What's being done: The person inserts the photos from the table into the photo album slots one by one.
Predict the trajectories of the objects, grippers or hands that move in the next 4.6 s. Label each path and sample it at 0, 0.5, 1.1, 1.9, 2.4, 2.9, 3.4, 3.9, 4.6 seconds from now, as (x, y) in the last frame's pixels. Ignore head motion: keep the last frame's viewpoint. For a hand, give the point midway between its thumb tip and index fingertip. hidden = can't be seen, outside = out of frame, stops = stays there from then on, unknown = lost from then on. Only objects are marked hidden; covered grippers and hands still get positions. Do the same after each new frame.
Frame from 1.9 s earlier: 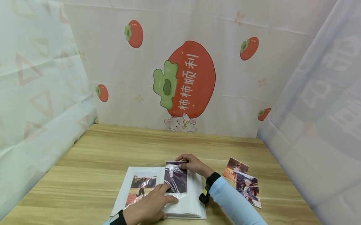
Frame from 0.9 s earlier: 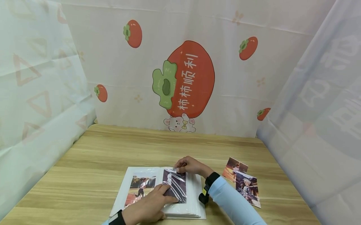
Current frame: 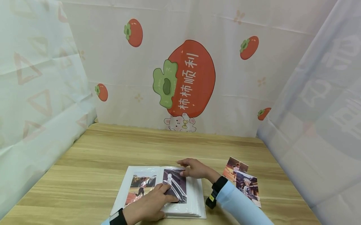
right hand: (176, 168) (186, 176) (190, 191) stops

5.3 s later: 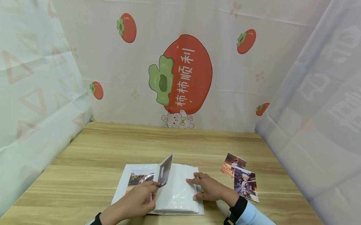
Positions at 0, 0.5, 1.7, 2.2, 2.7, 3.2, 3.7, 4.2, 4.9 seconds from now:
left hand: (150, 201) (143, 197) (125, 186) (125, 196) (124, 199) (123, 201) stops

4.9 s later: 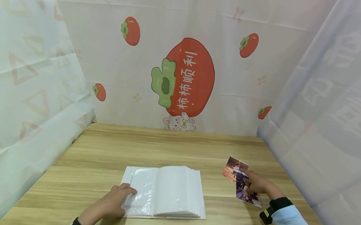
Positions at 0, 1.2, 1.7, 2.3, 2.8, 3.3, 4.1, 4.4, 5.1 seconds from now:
photo of a white-haired character: (248, 189) (245, 192) (243, 190) (241, 185) (231, 170) (216, 161) (193, 149) (184, 149) (164, 150)
left hand: (124, 205) (125, 205) (125, 205) (125, 206) (128, 205) (130, 205) (131, 205) (132, 205) (133, 200)
right hand: (241, 183) (240, 176) (241, 177) (241, 171) (233, 157) (220, 148) (197, 137) (188, 137) (166, 137)

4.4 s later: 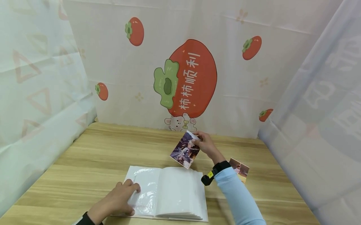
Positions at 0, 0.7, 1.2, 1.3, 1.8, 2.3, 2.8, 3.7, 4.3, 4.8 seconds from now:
photo of a white-haired character: (186, 150) (165, 150) (158, 150) (157, 150) (158, 149) (155, 150) (154, 149) (153, 151) (153, 155) (152, 155)
right hand: (189, 137) (167, 138) (161, 138) (160, 139) (161, 138) (158, 139) (159, 138) (157, 140) (154, 143) (153, 144)

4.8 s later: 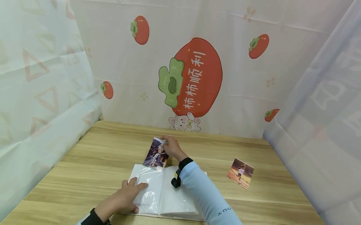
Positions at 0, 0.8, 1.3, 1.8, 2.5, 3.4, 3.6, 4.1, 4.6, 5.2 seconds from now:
photo of a white-haired character: (156, 154) (154, 158) (152, 162) (151, 166) (149, 171) (149, 180) (149, 181) (148, 184) stops
right hand: (157, 143) (155, 145) (151, 149) (149, 152) (147, 158) (147, 167) stops

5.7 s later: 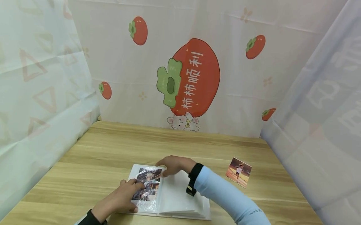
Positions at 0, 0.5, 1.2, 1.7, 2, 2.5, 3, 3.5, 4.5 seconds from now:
left hand: (138, 201) (138, 200) (138, 200) (138, 200) (138, 201) (141, 199) (157, 213) (165, 217) (163, 216)
right hand: (155, 172) (172, 183) (188, 187) (188, 191) unknown

